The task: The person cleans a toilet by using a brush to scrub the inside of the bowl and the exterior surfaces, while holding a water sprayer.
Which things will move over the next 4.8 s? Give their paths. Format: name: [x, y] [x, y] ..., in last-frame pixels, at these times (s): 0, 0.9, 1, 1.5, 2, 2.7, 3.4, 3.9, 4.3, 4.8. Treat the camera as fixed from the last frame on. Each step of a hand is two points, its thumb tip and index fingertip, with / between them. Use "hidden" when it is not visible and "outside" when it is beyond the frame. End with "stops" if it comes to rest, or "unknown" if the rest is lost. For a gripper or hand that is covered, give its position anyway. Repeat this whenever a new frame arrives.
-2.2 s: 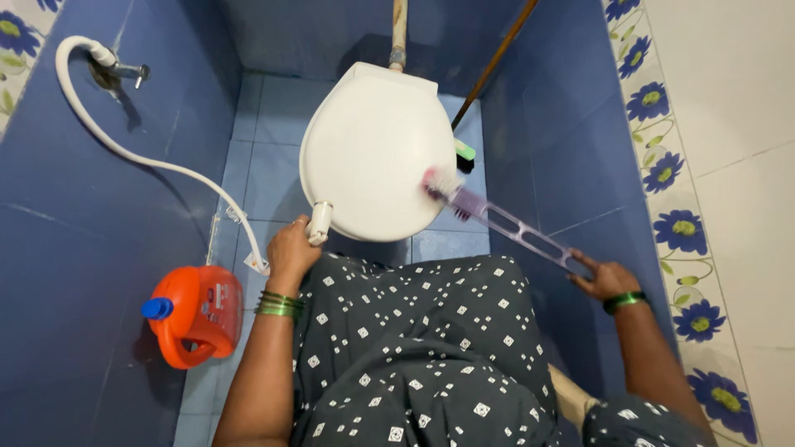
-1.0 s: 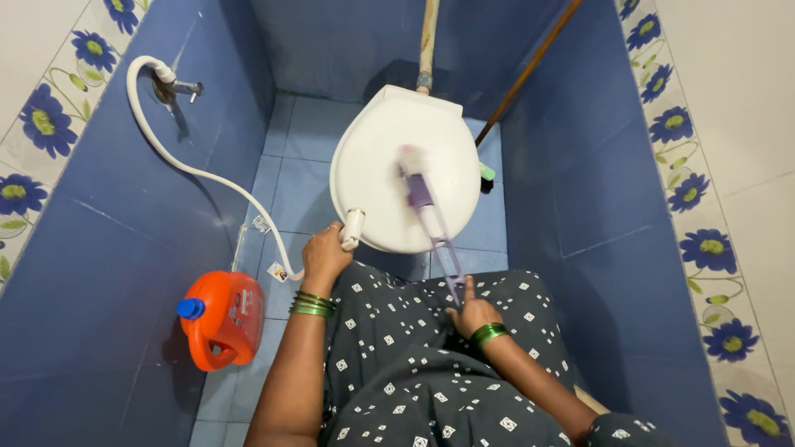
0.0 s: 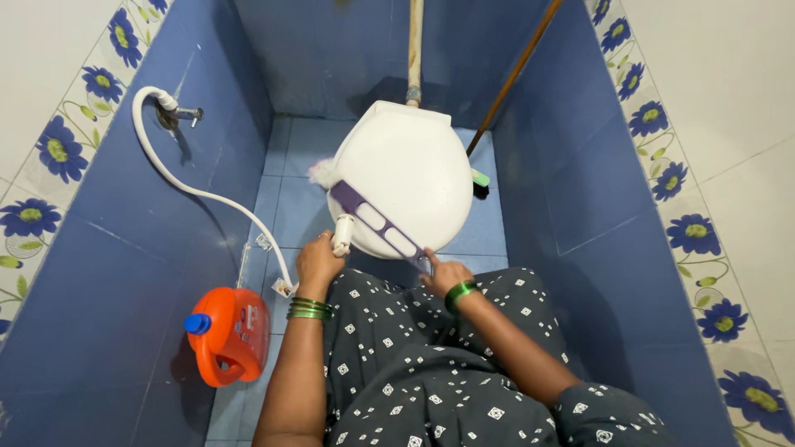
purple toilet brush: [371, 216] [409, 160] [442, 151] [375, 207] [446, 167] [482, 186] [507, 220] [528, 248] [432, 243] [462, 176]
right hand: [423, 276]/[429, 247] [430, 224]/[443, 203] [439, 213]/[460, 195] [423, 270]/[431, 241] [458, 236]/[473, 215] [508, 257]/[522, 232] [553, 288]/[559, 260] [593, 315]/[595, 284] [507, 290]/[502, 261] [472, 248]/[487, 229]

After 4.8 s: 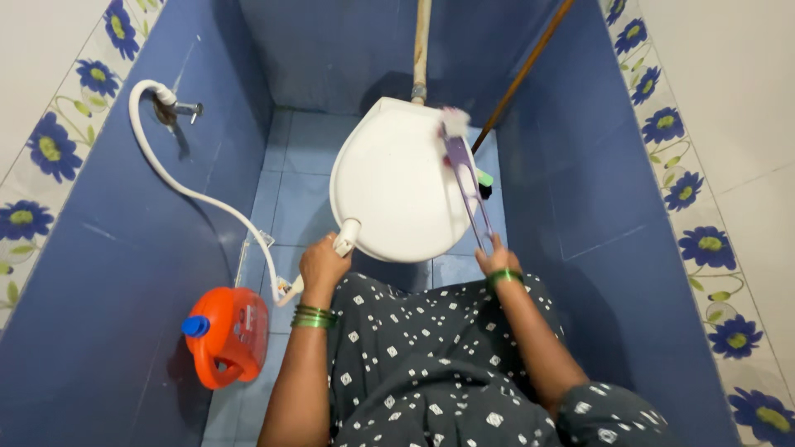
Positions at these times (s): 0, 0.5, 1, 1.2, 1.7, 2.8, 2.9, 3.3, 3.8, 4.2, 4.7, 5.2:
purple toilet brush: [468, 181] [391, 213] [409, 229] [389, 218] [414, 225] [420, 155] [439, 144] [377, 185] [372, 162] [391, 115] [376, 120] [368, 136]
right hand: [476, 255]/[492, 235] [439, 278]/[448, 254] [445, 305]/[459, 276] [437, 285]/[447, 257] [444, 304]/[460, 274] [444, 222]/[458, 199] [447, 210]/[464, 189] [423, 253]/[428, 224] [427, 187]/[423, 176] [422, 142]/[422, 145] [422, 147]/[427, 141] [425, 162]/[425, 145]

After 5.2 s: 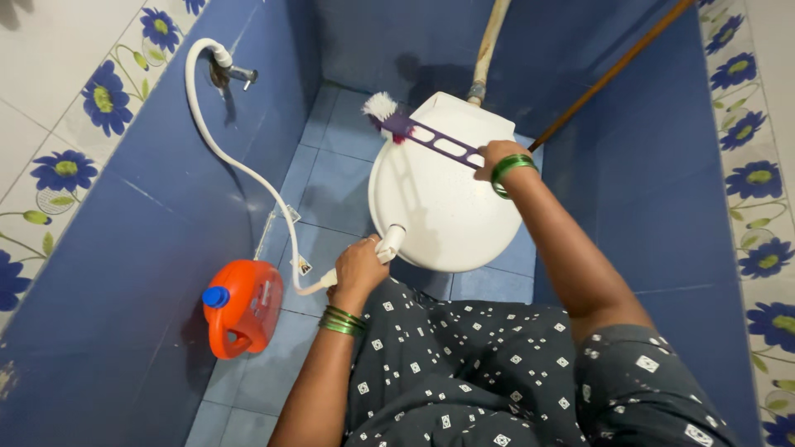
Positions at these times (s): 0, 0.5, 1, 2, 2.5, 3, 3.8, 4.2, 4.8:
purple toilet brush: [425, 135] [401, 184] [538, 207] [571, 218] [576, 225] [566, 220] [577, 222] stops
white handheld water sprayer with hose: [388, 247] [386, 247] [382, 247] [381, 253] [400, 247] [422, 265] [498, 248] [470, 213] [469, 237]
left hand: [386, 251]/[377, 249] [385, 253]/[377, 249] [384, 253]/[373, 249] [374, 260]/[372, 253] [397, 250]/[393, 246] [422, 265]/[417, 264] [498, 250]/[497, 251] [465, 215]/[465, 213] [464, 235]/[463, 236]
right hand: [481, 175]/[483, 156] [463, 233]/[461, 209] [555, 297]/[573, 271] [547, 325]/[547, 311] stops

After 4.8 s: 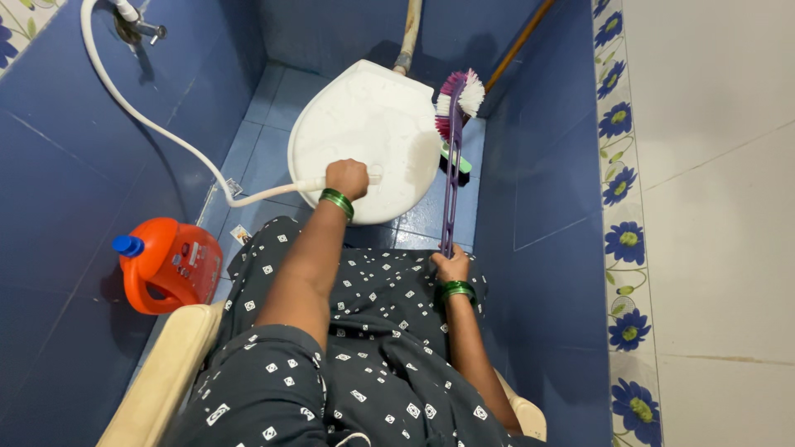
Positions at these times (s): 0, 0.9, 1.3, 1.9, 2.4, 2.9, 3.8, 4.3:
purple toilet brush: [453, 161] [444, 172] [362, 184] [422, 173] [336, 159] [327, 163] [315, 148] [391, 159]
white handheld water sprayer with hose: [363, 179] [320, 132] [239, 158] [240, 168] [243, 170] [248, 170] stops
left hand: [357, 177]/[358, 178] [306, 138]/[307, 133] [254, 168]/[238, 163] [248, 174]/[233, 171] [251, 176]/[236, 171] [255, 179]/[240, 174] stops
right hand: [435, 255]/[441, 245] [430, 259]/[451, 236] [388, 261]/[409, 235] [407, 248]/[434, 232] [367, 233]/[383, 209] [346, 243]/[367, 219] [343, 222]/[363, 200] [389, 240]/[415, 217]

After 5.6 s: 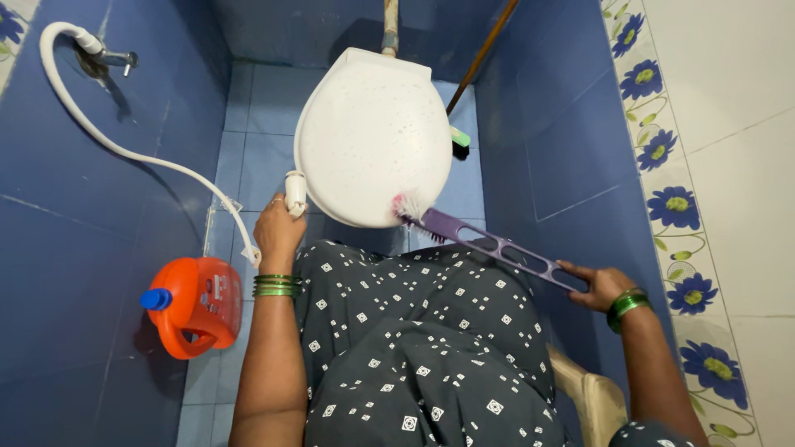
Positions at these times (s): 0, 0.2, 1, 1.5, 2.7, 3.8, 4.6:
purple toilet brush: [478, 240] [477, 209] [375, 194] [438, 128] [352, 154] [400, 192] [391, 180]
right hand: [571, 296]/[564, 264] [548, 278]/[546, 244] [439, 250]/[447, 222] [458, 205]/[475, 184] [414, 215]/[418, 187] [476, 229]/[474, 202] [468, 218]/[465, 191]

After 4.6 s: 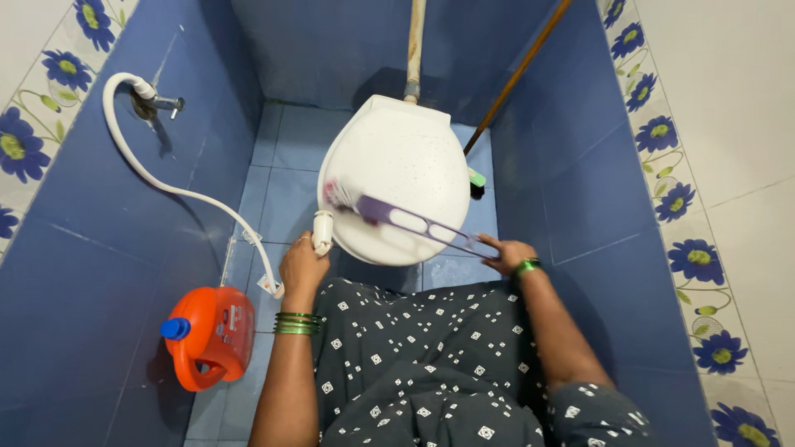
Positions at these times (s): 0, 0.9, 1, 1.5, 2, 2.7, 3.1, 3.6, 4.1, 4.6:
purple toilet brush: [409, 222] [473, 226] [482, 212] [388, 173] [481, 215] [441, 242] [490, 192] [480, 217] [480, 213] [475, 211]
right hand: [484, 263]/[482, 236] [546, 273]/[547, 255] [542, 272]/[551, 253] [446, 233]/[452, 207] [529, 274]/[539, 246] [528, 273]/[520, 245] [536, 264]/[547, 236] [531, 280]/[539, 252] [534, 277]/[542, 251] [537, 273]/[545, 249]

